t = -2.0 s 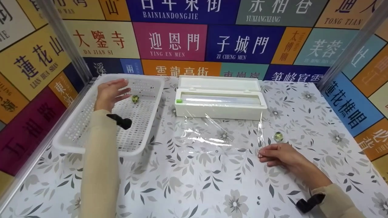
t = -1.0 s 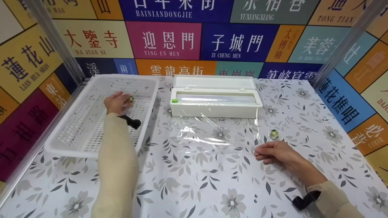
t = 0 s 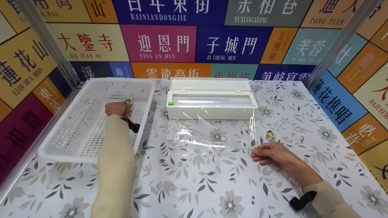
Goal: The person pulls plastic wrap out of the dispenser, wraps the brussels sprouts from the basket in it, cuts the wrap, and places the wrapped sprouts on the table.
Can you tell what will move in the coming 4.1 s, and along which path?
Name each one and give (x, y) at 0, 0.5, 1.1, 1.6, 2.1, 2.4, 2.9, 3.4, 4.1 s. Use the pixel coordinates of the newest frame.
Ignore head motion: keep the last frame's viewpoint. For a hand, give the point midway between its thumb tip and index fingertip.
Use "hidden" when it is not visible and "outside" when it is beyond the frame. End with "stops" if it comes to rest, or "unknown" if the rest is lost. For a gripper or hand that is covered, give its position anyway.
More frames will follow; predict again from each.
green brussels sprout: (128, 104) (130, 103) (124, 85) (122, 77) (131, 73) (140, 75) (170, 86) (195, 104) (211, 127)
left hand: (132, 102) (132, 101) (125, 83) (126, 75) (133, 71) (144, 72) (172, 83) (196, 100) (213, 123)

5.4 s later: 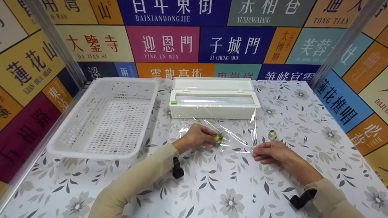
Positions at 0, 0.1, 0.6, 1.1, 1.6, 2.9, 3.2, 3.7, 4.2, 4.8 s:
left hand: (221, 135) (220, 136) (218, 137) (204, 139) (188, 145) (182, 140) (181, 137) (181, 134) (181, 130) (202, 130)
right hand: (257, 148) (257, 148) (257, 148) (258, 148) (260, 144) (256, 140) (254, 138) (252, 135) (252, 132) (237, 130)

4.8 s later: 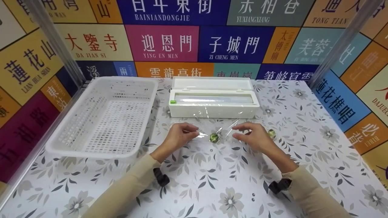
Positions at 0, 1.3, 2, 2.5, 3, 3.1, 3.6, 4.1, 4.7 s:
green brussels sprout: (214, 138) (214, 136) (213, 135) (213, 133) (212, 131) (213, 131) (212, 129) (212, 128) (212, 126)
clear plastic wrap sheet: (213, 128) (214, 126) (213, 124) (213, 123) (213, 122) stops
left hand: (201, 129) (216, 134) (216, 131) (216, 130) (216, 127) (216, 127) (215, 125) (215, 123) (214, 122)
right hand: (237, 129) (219, 132) (219, 132) (219, 131) (218, 128) (218, 128) (217, 126) (218, 124) (218, 122)

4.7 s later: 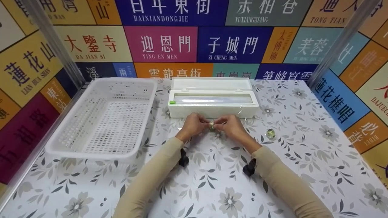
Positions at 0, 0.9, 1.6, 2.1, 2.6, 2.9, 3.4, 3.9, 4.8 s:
left hand: (214, 122) (214, 120) (213, 120) (214, 118) (213, 118) (202, 112) (182, 106) (180, 101) (179, 100)
right hand: (218, 122) (219, 122) (217, 121) (217, 119) (217, 119) (219, 115) (211, 104) (195, 100) (178, 98)

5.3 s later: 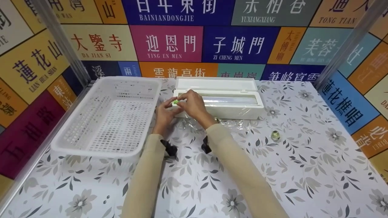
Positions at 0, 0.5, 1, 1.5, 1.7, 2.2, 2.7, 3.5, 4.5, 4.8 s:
green sliding cutter tab: (176, 102) (178, 102) (185, 103) (202, 103) (202, 103) (202, 103) (217, 103) (250, 104) (260, 105) (260, 105)
right hand: (181, 99) (184, 99) (191, 99) (206, 100) (205, 99) (207, 100) (221, 101) (257, 102) (267, 105) (261, 107)

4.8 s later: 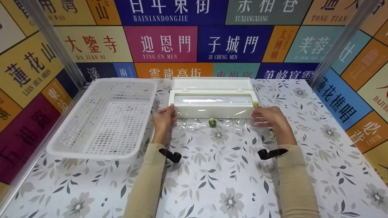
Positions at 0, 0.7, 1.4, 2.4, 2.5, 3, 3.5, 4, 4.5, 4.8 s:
left hand: (177, 104) (183, 107) (186, 111) (183, 125) (182, 126) (183, 128) (185, 115) (208, 111) (214, 118) (214, 120)
right hand: (257, 106) (248, 108) (249, 108) (247, 121) (247, 122) (246, 126) (245, 115) (226, 111) (219, 119) (218, 120)

